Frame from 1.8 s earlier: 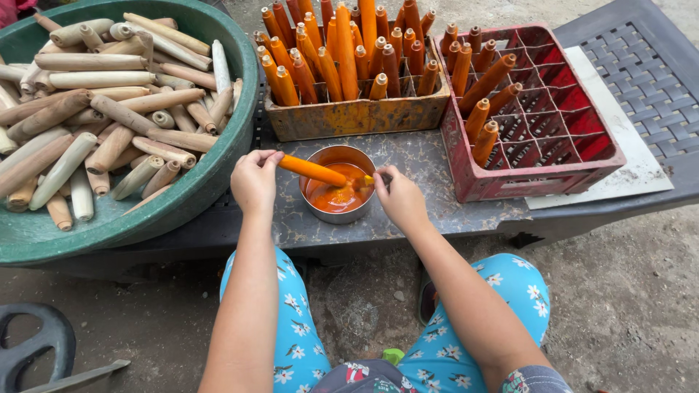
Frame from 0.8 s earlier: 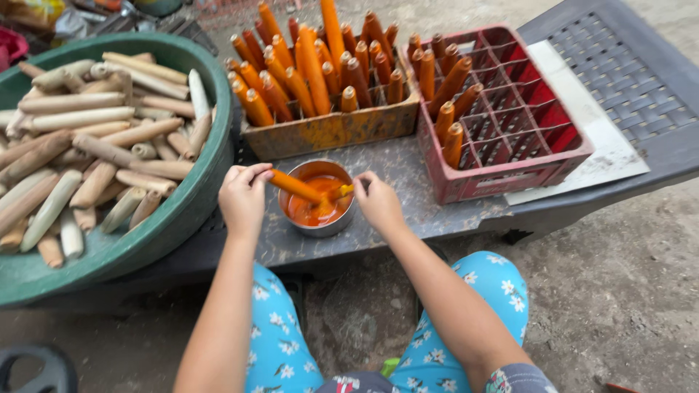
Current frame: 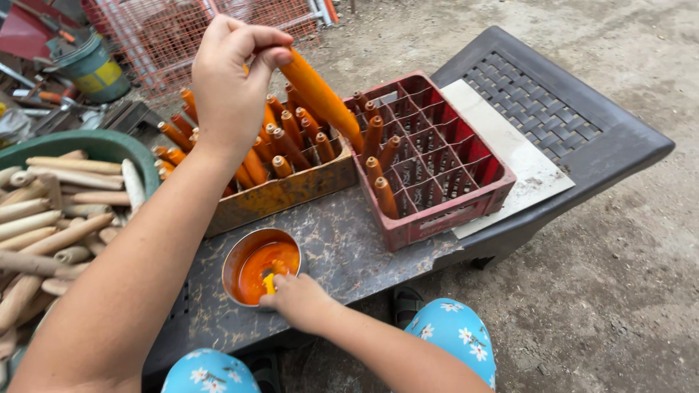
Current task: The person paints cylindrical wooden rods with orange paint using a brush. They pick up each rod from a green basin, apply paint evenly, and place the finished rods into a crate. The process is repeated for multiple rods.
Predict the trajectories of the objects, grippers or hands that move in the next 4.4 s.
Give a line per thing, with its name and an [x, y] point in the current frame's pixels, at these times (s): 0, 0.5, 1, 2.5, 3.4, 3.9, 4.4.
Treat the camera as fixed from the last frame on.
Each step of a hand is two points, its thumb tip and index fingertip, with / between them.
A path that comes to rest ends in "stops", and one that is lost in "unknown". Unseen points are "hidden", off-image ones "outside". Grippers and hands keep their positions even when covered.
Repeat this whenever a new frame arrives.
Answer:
orange painted wooden rod: [319, 96] [389, 82] [382, 121] hidden [354, 125] stops
yellow-handled paintbrush: [269, 283] [264, 286] hidden hidden [270, 270] stops
light tan wooden rod: [68, 236] [68, 236] [68, 236] [68, 236] [138, 225] [215, 212] [222, 224]
left hand: [283, 50]/[281, 39] [384, 39]/[381, 38] [382, 101]/[382, 92] outside [86, 267]/[112, 232] [183, 218]/[200, 205] [191, 228]/[207, 216]
right hand: [279, 307]/[266, 305] [271, 309]/[263, 306] [271, 289]/[266, 284] [104, 234]/[95, 217] [71, 163]/[93, 173] [268, 262]/[274, 248] [263, 303]/[268, 266]

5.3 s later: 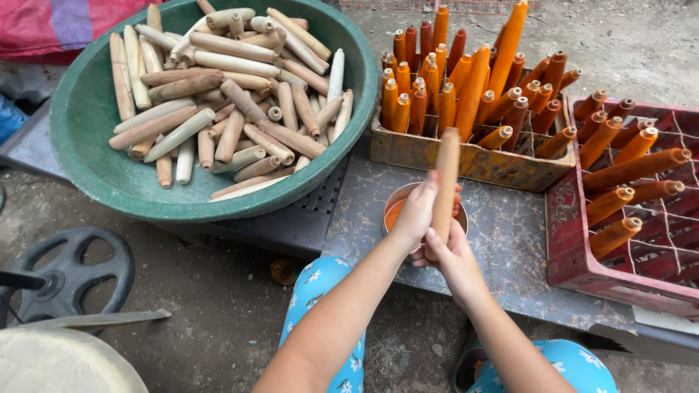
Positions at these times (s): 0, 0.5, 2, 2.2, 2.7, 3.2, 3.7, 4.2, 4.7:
yellow-handled paintbrush: [443, 240] [442, 242] [442, 242] [442, 242] [442, 242] [442, 242] [442, 242] [451, 214] [414, 229]
light tan wooden rod: [444, 193] [449, 191] [437, 193] [433, 195] [371, 167] [285, 135] stops
brownish wooden rod: [229, 136] [229, 136] hidden [240, 127] [216, 122] [395, 149] [429, 180] [418, 179] [401, 167]
left hand: [429, 170]/[454, 183] [440, 187]/[437, 170] [248, 117]/[244, 103] [248, 148]/[240, 116] [196, 151]/[221, 146] [405, 187]/[388, 147] [433, 167]/[432, 136] [418, 165]/[417, 143] [398, 155]/[395, 135]
right hand: [433, 230]/[430, 219] [434, 227]/[451, 218] [428, 232]/[432, 231] [425, 232]/[429, 228] [379, 198]/[379, 190] [416, 214]/[413, 187] [449, 273]/[459, 225] [455, 226]/[460, 216] [423, 243]/[421, 233]

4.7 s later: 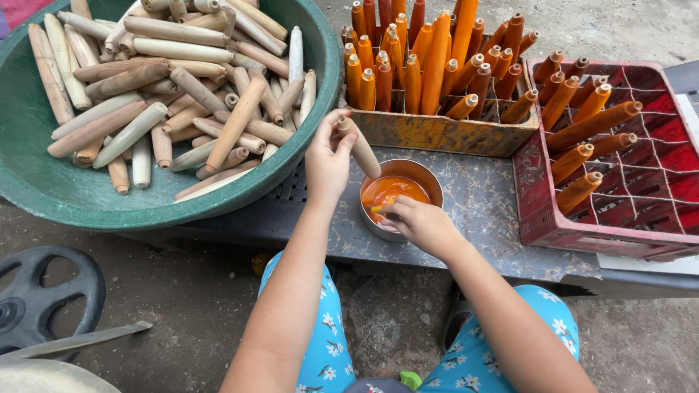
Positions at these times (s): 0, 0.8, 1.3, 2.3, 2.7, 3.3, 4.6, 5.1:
yellow-handled paintbrush: [380, 209] [456, 186] [432, 196] [426, 197] [432, 193] [451, 190] [455, 183] [412, 208]
brownish wooden rod: [358, 147] [388, 187] [382, 190] [374, 181] [380, 185] [385, 189] [400, 193] [396, 188]
left hand: [355, 135]/[349, 114] [378, 163]/[378, 152] [367, 175]/[364, 163] [359, 170]/[357, 157] [361, 175]/[360, 163] [361, 180]/[360, 165] [374, 176]/[377, 168] [372, 169]/[375, 164]
right hand: [389, 222]/[386, 211] [496, 180]/[478, 186] [446, 186]/[445, 189] [456, 179]/[441, 192] [456, 184]/[449, 188] [471, 181]/[461, 187] [483, 174]/[472, 181] [417, 210]/[427, 213]

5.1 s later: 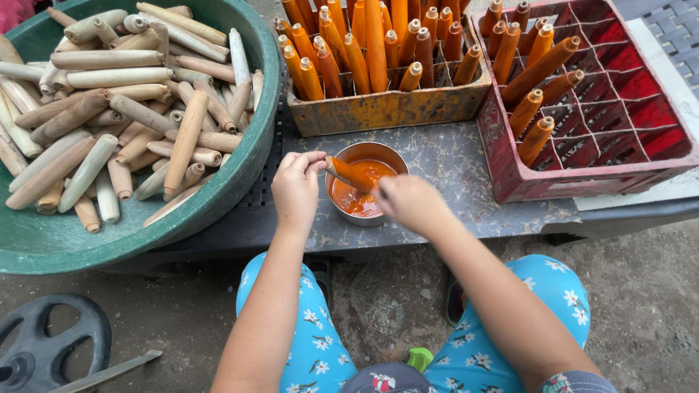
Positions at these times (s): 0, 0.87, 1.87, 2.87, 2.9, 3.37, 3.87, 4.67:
yellow-handled paintbrush: [371, 191] [408, 155] [392, 166] [399, 169] [403, 166] [403, 159] [403, 178] [367, 205]
left hand: [320, 161]/[322, 155] [325, 167]/[325, 145] [323, 165]/[327, 154] [319, 170]/[320, 164] [319, 170]/[320, 164] [320, 174]/[322, 168] [316, 167]/[321, 158] [305, 164]/[308, 165]
right hand: [376, 192]/[388, 193] [446, 138]/[430, 147] [413, 152]/[410, 158] [420, 152]/[418, 161] [423, 151]/[420, 160] [432, 144]/[421, 152] [402, 168]/[411, 170] [377, 211]/[374, 205]

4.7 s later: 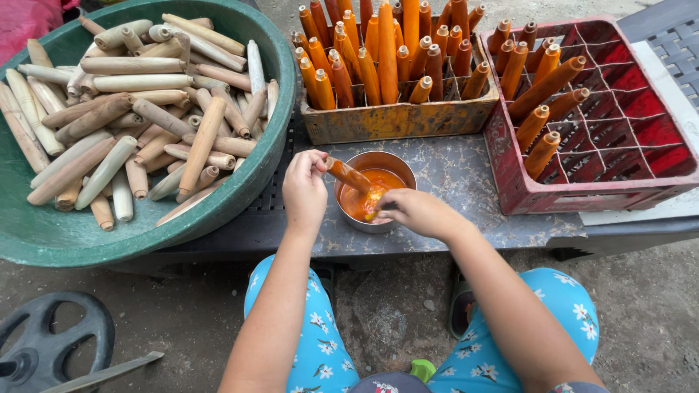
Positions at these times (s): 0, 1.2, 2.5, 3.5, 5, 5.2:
yellow-handled paintbrush: [375, 207] [400, 161] [405, 182] [403, 165] [368, 194] [379, 209]
brownish wooden rod: [349, 176] [368, 174] [358, 176] [356, 173] [336, 164] [345, 173]
left hand: [316, 166]/[318, 166] [332, 172]/[331, 167] [322, 170]/[322, 157] [326, 168]/[325, 151] [308, 165]/[312, 136] [315, 165]/[319, 137]
right hand: [383, 213]/[381, 208] [427, 151]/[417, 156] [406, 177]/[414, 180] [426, 154]/[421, 162] [375, 205]/[375, 196] [386, 209]/[385, 204]

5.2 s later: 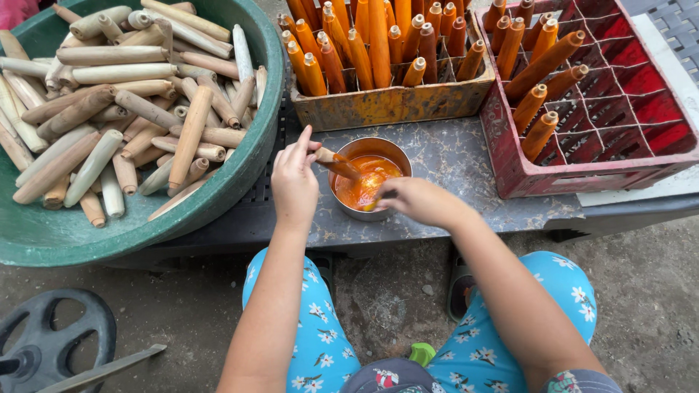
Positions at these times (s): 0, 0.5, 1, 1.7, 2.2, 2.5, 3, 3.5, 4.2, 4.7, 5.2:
yellow-handled paintbrush: [375, 201] [410, 148] [404, 154] [405, 153] [398, 167] [406, 155] [397, 175] [408, 147] [412, 144] [407, 149] [405, 169]
brownish wooden rod: [339, 165] [353, 172] [356, 170] stops
left hand: [308, 157]/[311, 127] [323, 164]/[307, 120] [330, 161]/[314, 124] [332, 163]/[325, 135] [328, 164]/[321, 133] [327, 166]/[322, 133] [325, 163]/[313, 123] [332, 161]/[317, 120] [335, 156]/[338, 147] [336, 156]/[339, 149] [331, 156]/[326, 149]
right hand: [382, 201]/[381, 195] [449, 133]/[430, 141] [439, 140]/[424, 147] [439, 139]/[425, 146] [409, 155]/[413, 158] [422, 144]/[419, 150] [409, 158]/[411, 162] [444, 132]/[429, 141] [446, 134]/[432, 139] [439, 137]/[427, 142] [413, 157]/[418, 160]

